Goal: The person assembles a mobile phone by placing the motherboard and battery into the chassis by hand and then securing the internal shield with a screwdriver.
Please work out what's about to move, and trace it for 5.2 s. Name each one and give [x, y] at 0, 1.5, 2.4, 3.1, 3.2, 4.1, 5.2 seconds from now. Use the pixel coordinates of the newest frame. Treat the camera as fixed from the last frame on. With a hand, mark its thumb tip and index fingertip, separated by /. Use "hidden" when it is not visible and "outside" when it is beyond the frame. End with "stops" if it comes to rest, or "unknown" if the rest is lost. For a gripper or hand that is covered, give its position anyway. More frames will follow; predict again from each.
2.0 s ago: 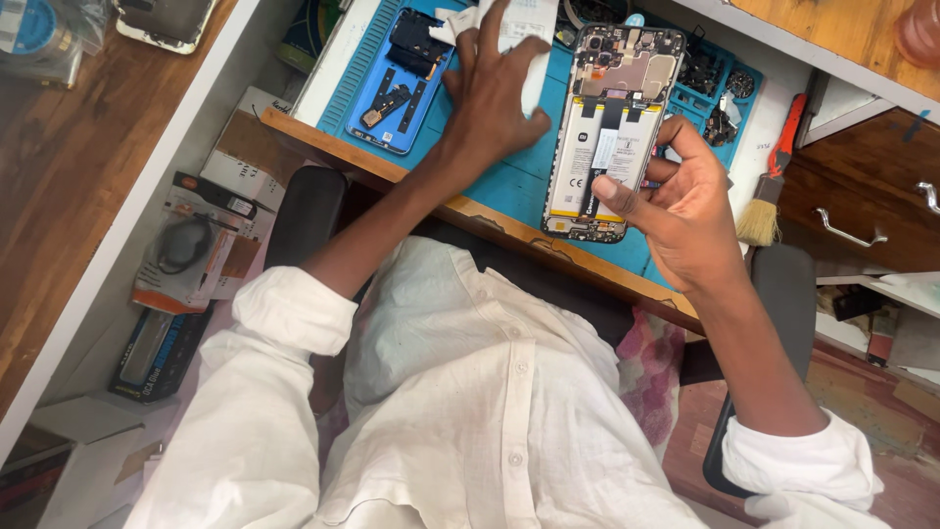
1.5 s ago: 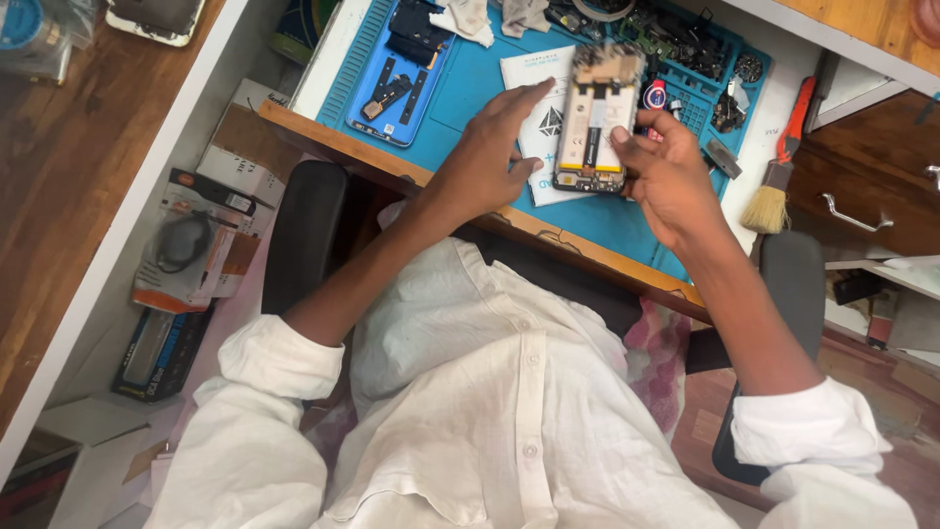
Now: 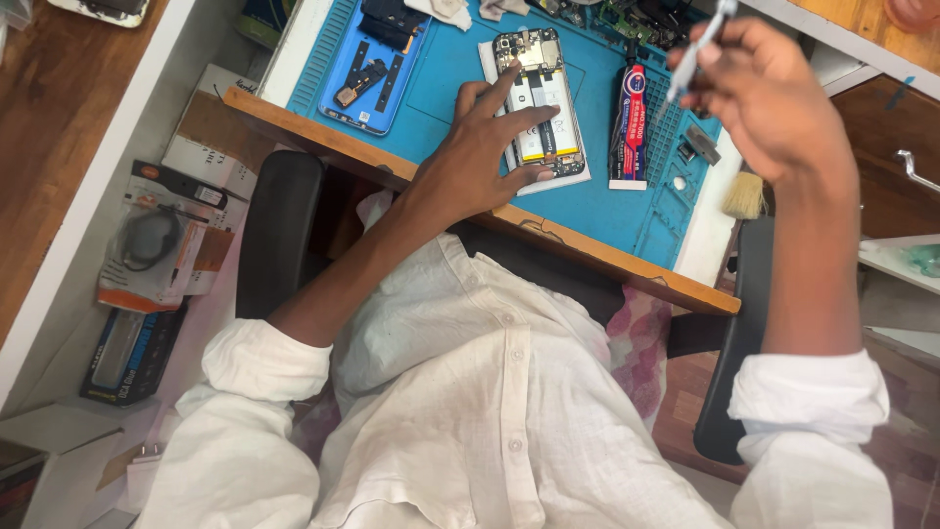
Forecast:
silver screwdriver: [693, 59] [589, 16] [591, 25] [602, 22] [603, 20] [600, 22] [631, 2]
right hand: [702, 48]/[691, 31] [565, 23]/outside [627, 37]/outside [654, 23]/outside [631, 23]/outside [628, 27]/outside [615, 9]/outside

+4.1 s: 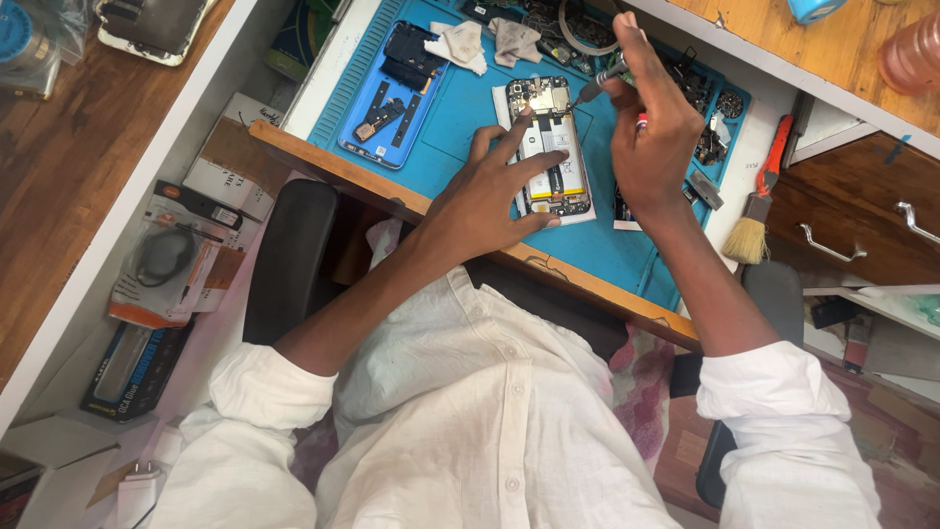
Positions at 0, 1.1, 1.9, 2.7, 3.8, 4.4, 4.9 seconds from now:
silver screwdriver: [604, 81] [633, 63] [602, 87] [597, 95] [603, 90] stops
black motherboard shield: [413, 54] [413, 54] [413, 54] [413, 48] [434, 57] [446, 57] [480, 76]
left hand: [554, 228]/[563, 159] [554, 218]/[563, 145] [450, 113]/[434, 114] [421, 61]/[410, 43] [449, 78]/[441, 48] [441, 69]/[426, 54] outside/[413, 5]
right hand: [631, 84]/[623, 23] [618, 69]/[655, 18] [598, 85]/[605, 60] [589, 91]/[592, 69] [595, 89]/[599, 66] stops

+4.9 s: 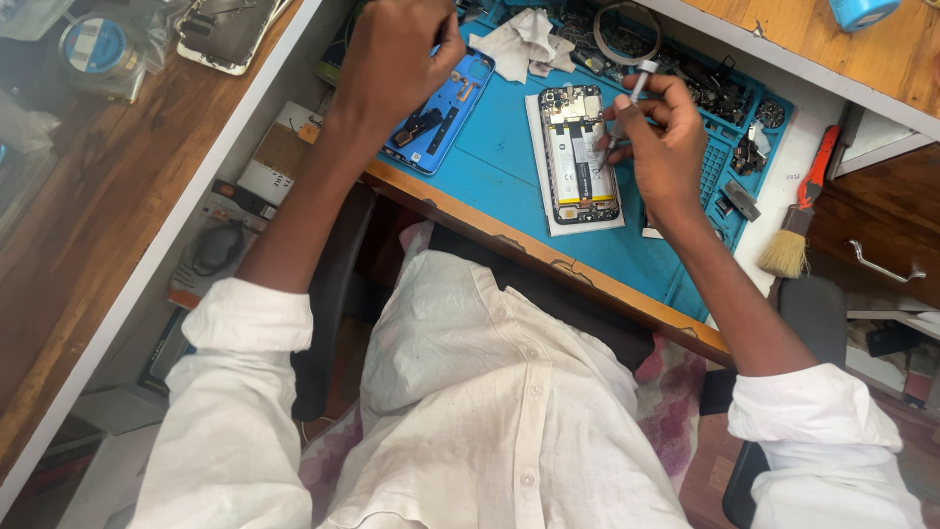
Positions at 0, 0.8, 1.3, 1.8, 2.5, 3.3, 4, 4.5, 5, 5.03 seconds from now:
open phone chassis with battery: [579, 154] [579, 154] [579, 154] [579, 154] [570, 196] [560, 204] [577, 214] [568, 215] [560, 199] [560, 199]
silver screwdriver: [629, 106] [640, 111] [606, 120] [604, 127] [627, 140] [624, 135] [442, 98] [434, 105] [553, 60] [570, 60]
black motherboard shield: [508, 95] [564, 126] [552, 132] [557, 132] [577, 155] [572, 156] [593, 152] [581, 157] [572, 148] [573, 149]
left hand: [451, 22]/[445, 28] [528, 126]/[526, 101] [541, 162]/[534, 110] [549, 158]/[541, 113] [559, 187]/[561, 139] [575, 203]/[560, 159] [567, 204]/[596, 156] [565, 203]/[586, 157] [559, 159]/[545, 135] [558, 158]/[545, 136]
right hand: [624, 106]/[628, 90] [597, 106]/[599, 116] [579, 112]/[594, 119] [584, 118]/[582, 101] [593, 148]/[607, 127] [601, 138]/[601, 133] [427, 108]/[437, 63] [427, 105]/[432, 76] [579, 33]/[574, 29] [591, 36]/[586, 32]

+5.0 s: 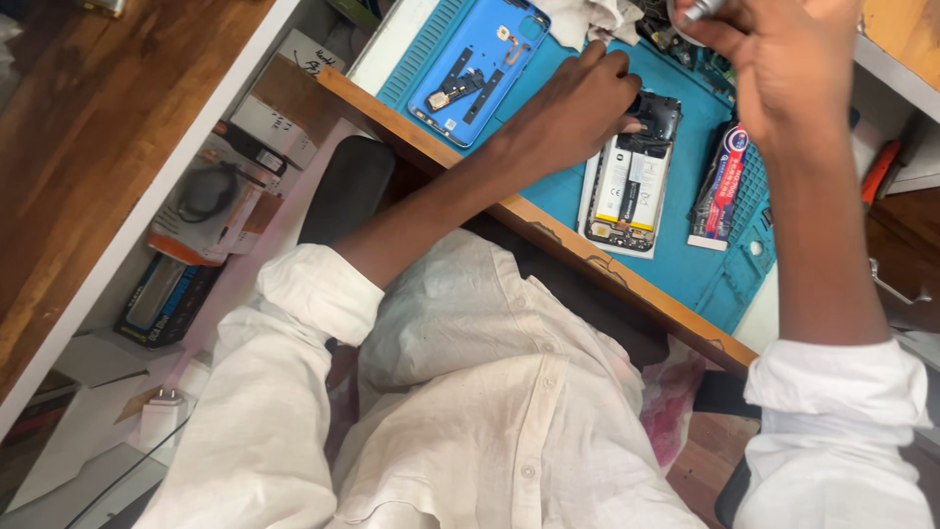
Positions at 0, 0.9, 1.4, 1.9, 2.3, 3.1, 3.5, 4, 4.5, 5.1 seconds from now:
silver screwdriver: [699, 9] [732, 120] [734, 126] [711, 143] [703, 153] [690, 170] stops
black motherboard shield: [652, 118] [587, 49] [500, 54] [502, 55] [494, 54] stops
left hand: [634, 126]/[625, 97] [587, 26]/[576, 22] [488, 85]/[487, 74] [485, 121]/[487, 106] [577, 157]/[575, 142] [635, 86]/[631, 74] [638, 93]/[633, 81] [641, 96]/[635, 85] [640, 99]/[635, 89] [624, 115]/[623, 106]
right hand: outside [719, 113]/[745, 67] [715, 122]/[748, 79] [711, 120]/[727, 90] [676, 120]/[665, 95] [675, 143]/[687, 109] [673, 147]/[688, 110] [682, 139]/[686, 115] [675, 153]/[686, 111] [672, 152]/[684, 114]

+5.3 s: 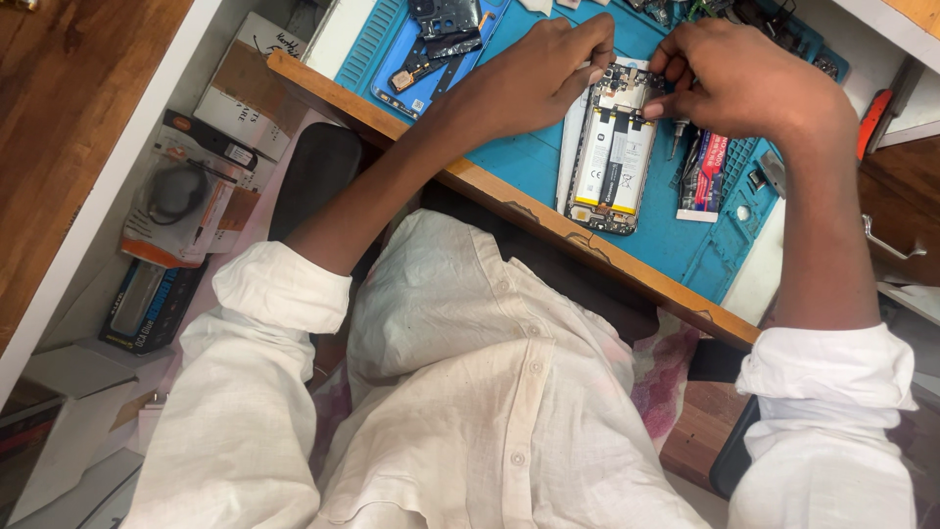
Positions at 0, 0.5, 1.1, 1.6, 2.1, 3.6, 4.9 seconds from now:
phone motherboard: [629, 91] [629, 89] [616, 120] [617, 134] [619, 137] [614, 155] [608, 163]
left hand: [596, 73]/[594, 63] [597, 61]/[593, 46] [603, 81]/[602, 67] [607, 121]/[617, 96] [605, 131]/[618, 96] [597, 158]/[595, 142] [594, 164]/[596, 157]
right hand: [651, 114]/[668, 65] [652, 100]/[676, 67] [648, 119]/[663, 113] [636, 140]/[652, 131] [624, 148]/[640, 128] [617, 165]/[631, 160] [608, 171]/[621, 158]

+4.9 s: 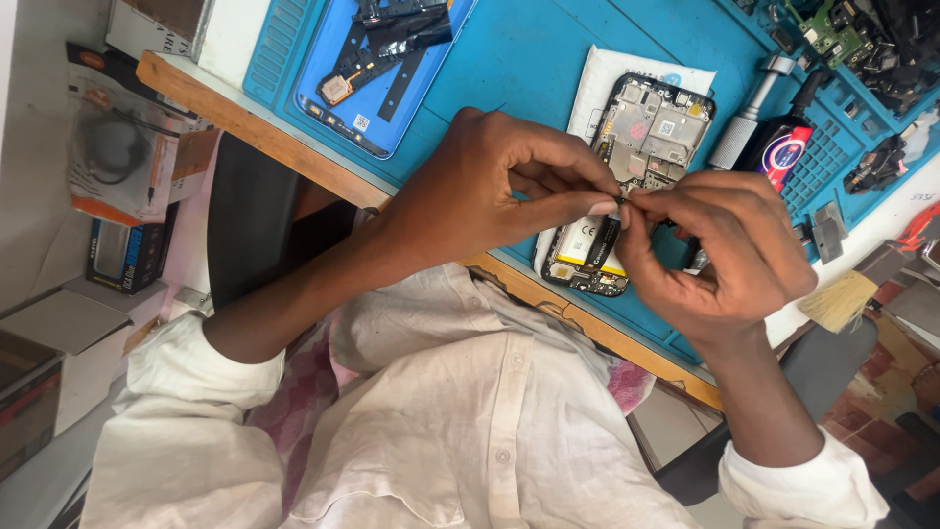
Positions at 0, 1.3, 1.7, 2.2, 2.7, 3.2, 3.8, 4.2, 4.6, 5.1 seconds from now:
left hand: [604, 210]/[612, 189] [595, 213]/[608, 187] [597, 214]/[605, 190] [597, 212]/[603, 190] [602, 215]/[610, 190] [606, 214]/[611, 190] [613, 218]/[615, 195] [617, 221]/[614, 195] [613, 220]/[614, 193] [605, 227]/[605, 208]
right hand: [629, 200]/[650, 193] [631, 211]/[644, 195] [630, 213]/[644, 197] [628, 214]/[641, 202] [640, 210]/[658, 202] [624, 210]/[641, 193] [631, 207]/[648, 189] [625, 207]/[645, 191] [627, 206]/[642, 200] [668, 175]/[688, 165]

